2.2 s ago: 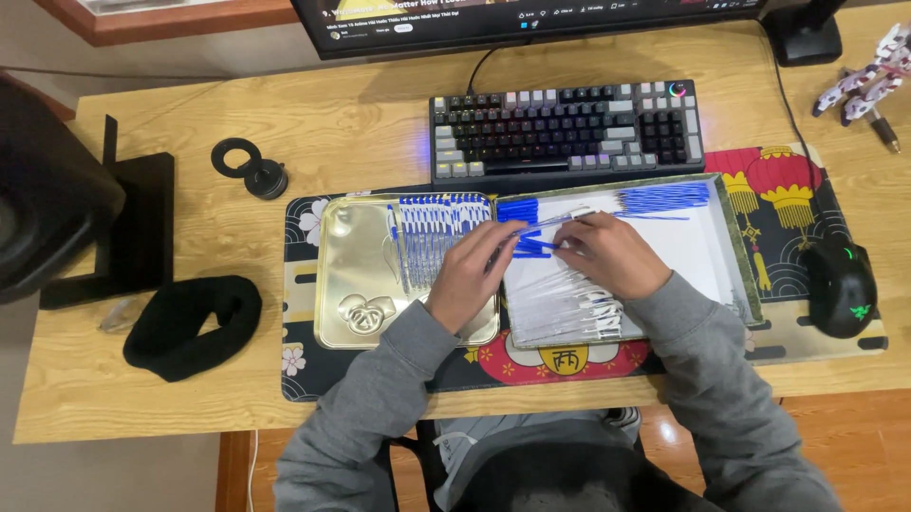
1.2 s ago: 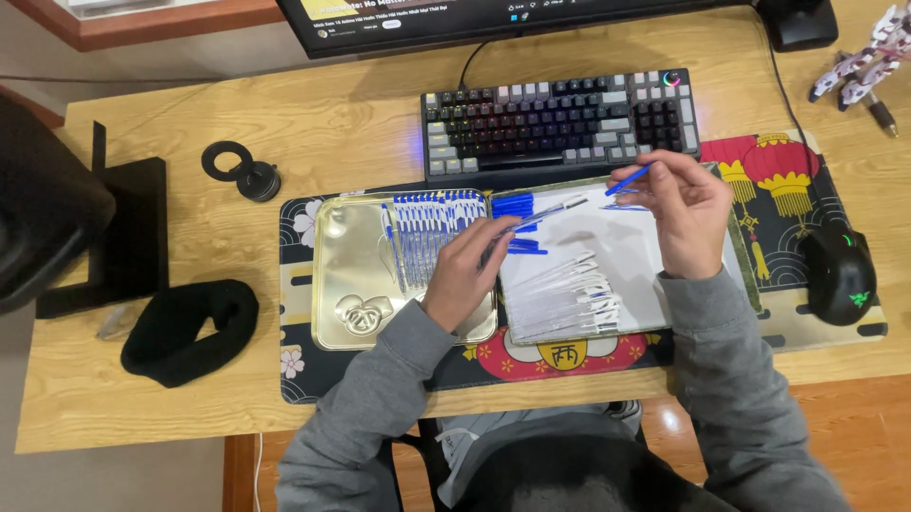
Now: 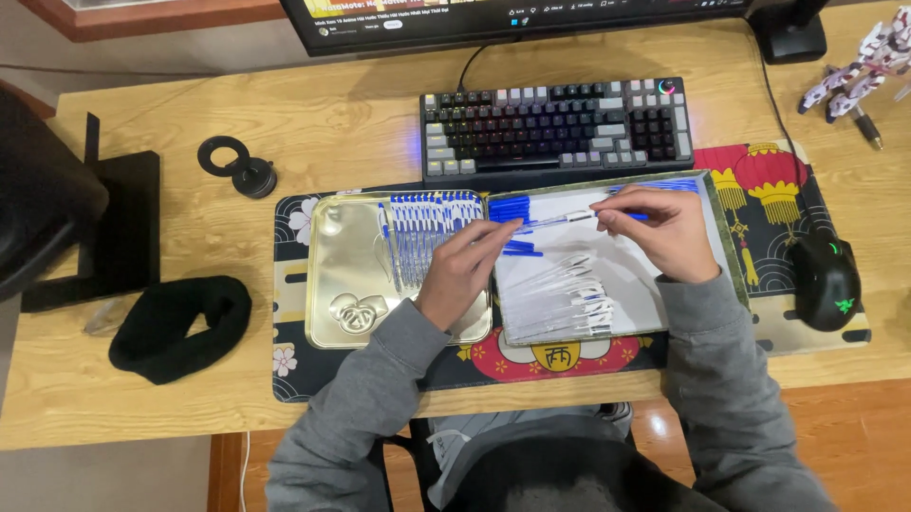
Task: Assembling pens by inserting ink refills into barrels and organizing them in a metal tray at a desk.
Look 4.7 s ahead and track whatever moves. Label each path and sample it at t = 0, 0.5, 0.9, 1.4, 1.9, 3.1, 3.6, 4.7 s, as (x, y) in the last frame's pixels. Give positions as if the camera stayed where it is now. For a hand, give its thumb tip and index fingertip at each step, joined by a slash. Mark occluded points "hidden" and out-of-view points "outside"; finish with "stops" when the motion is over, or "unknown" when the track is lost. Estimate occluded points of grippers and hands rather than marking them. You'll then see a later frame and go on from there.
clear pen barrel with white clip: (547, 222) (541, 223) (541, 221) (543, 220) (539, 224) (523, 252) (520, 251) (501, 245)
blue pen plunger: (635, 216) (628, 220) (634, 212) (626, 214) (620, 219) (587, 245) (576, 246) hidden
left hand: (503, 242)/(521, 222) (503, 241)/(520, 222) (504, 240)/(519, 222) (504, 238)/(522, 221) (500, 237)/(518, 221) (526, 258)/(534, 248) (525, 256)/(536, 242) (524, 257)/(533, 239)
right hand: (598, 214)/(595, 210) (591, 222)/(588, 215) (598, 211)/(595, 206) (593, 215)/(591, 206) (591, 221)/(585, 212) (560, 245)/(538, 244) (562, 239)/(518, 230) (561, 245)/(537, 238)

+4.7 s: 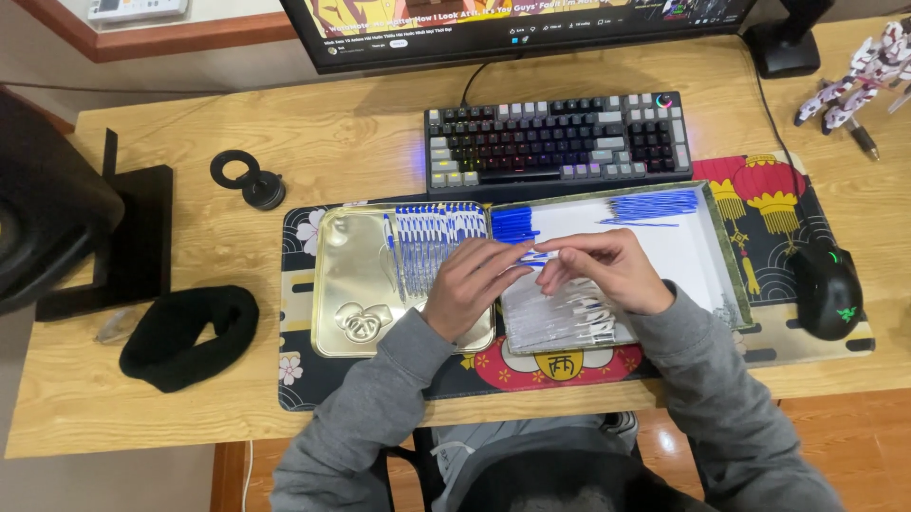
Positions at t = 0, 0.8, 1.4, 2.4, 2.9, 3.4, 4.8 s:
clear pen barrel with white clip: (501, 256) (415, 188) (346, 251) (384, 250) (393, 252) (392, 249) (379, 253)
left hand: (524, 268)/(532, 250) (418, 200)/(417, 186) (346, 248)/(342, 237) (389, 247)/(388, 231) (397, 253)/(392, 230) (403, 249)/(398, 225) (384, 247)/(371, 233)
right hand: (559, 256)/(536, 249) (549, 256)/(533, 233) (547, 257)/(530, 251) (538, 264)/(523, 265) (537, 268)/(520, 269) stops

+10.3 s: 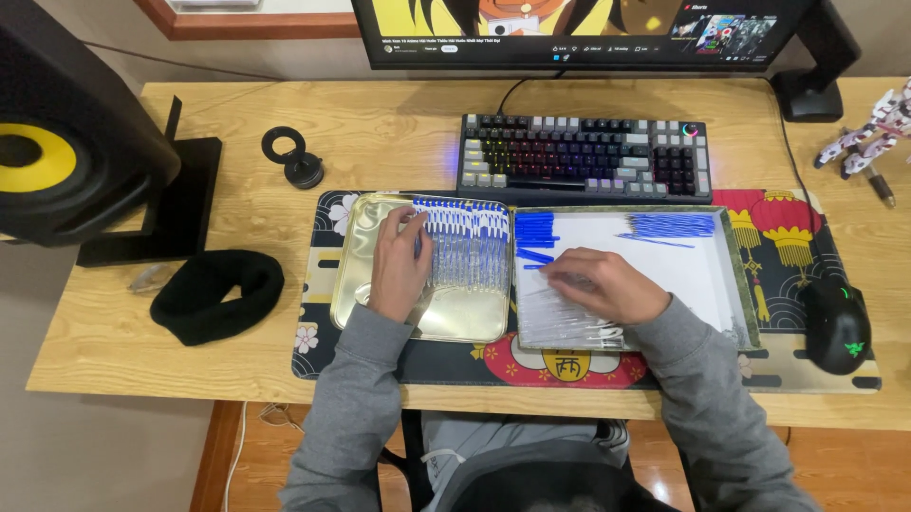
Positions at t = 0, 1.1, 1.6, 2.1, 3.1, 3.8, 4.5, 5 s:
clear pen barrel with white clip: hidden (570, 276) (600, 283) (593, 281) (583, 265) (584, 267) (580, 254) (580, 244)
small metal spring: hidden hidden hidden hidden hidden (712, 314) (643, 268) (620, 236)
left hand: (423, 233)/(427, 216) (556, 284)/(578, 265) (552, 291)/(577, 273) (547, 293)/(572, 268) (547, 277)/(563, 260) (549, 281)/(564, 264) (545, 271)/(558, 252) (539, 259)/(558, 242)
right hand: (552, 288)/(542, 281) (568, 279)/(570, 265) (675, 308)/(673, 292) (712, 339)/(715, 335) (704, 335)/(710, 336) (721, 328)/(708, 331) (657, 280)/(641, 268) (620, 246)/(614, 228)

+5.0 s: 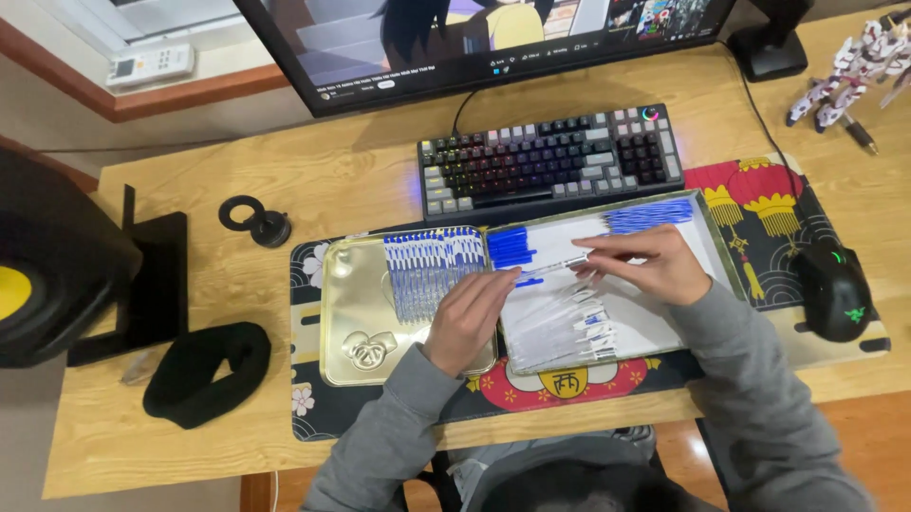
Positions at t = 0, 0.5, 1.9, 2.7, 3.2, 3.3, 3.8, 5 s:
clear pen barrel with white clip: (547, 269) (541, 274) (547, 272) (543, 267) (545, 276) (549, 277) (524, 283) (533, 275)
right hand: (589, 262)/(579, 246) (595, 269)/(588, 253) (593, 273)/(581, 262) (594, 262)/(576, 259) (588, 269)/(570, 266) (587, 272)/(570, 266) (637, 236)/(633, 224) (635, 249)/(638, 235)

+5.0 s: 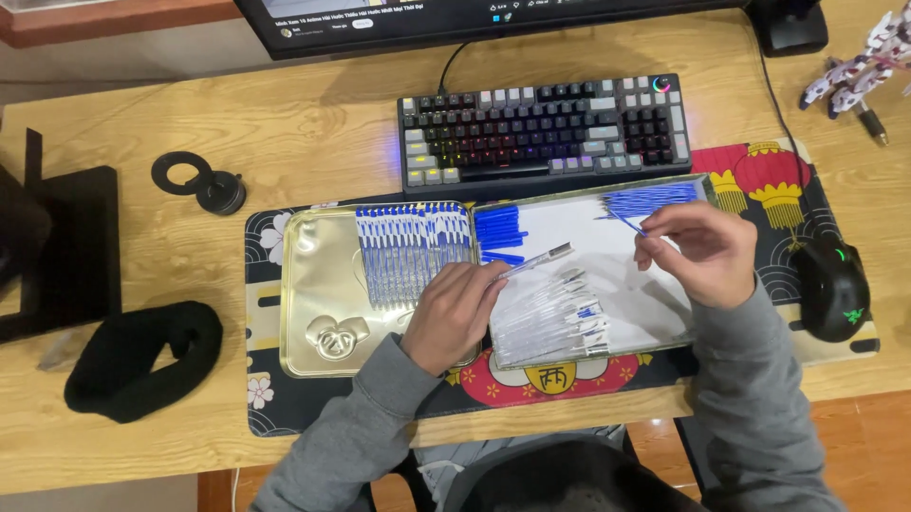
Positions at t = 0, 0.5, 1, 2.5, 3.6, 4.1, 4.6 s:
clear pen barrel with white clip: (525, 265) (526, 265) (523, 257) (528, 271) (537, 265) (525, 250) (502, 235)
blue ink refill: (633, 226) (646, 238) (646, 241) (525, 272) (534, 266) (522, 251) (499, 238)
blue pen plunger: (503, 259) (503, 259) (503, 259) (503, 259) (527, 252) (497, 300) (497, 300)
left hand: (502, 287)/(506, 269) (497, 284)/(504, 267) (489, 280)/(505, 262) (499, 288)/(512, 270) (502, 283)/(513, 267) (489, 273)/(502, 255) (477, 261)/(486, 241)
right hand: (642, 241)/(647, 226) (647, 242)/(621, 238) (659, 238)/(627, 243) (549, 266)/(536, 246) (534, 278)/(521, 240) (533, 257)/(523, 251) (506, 316)/(504, 313)

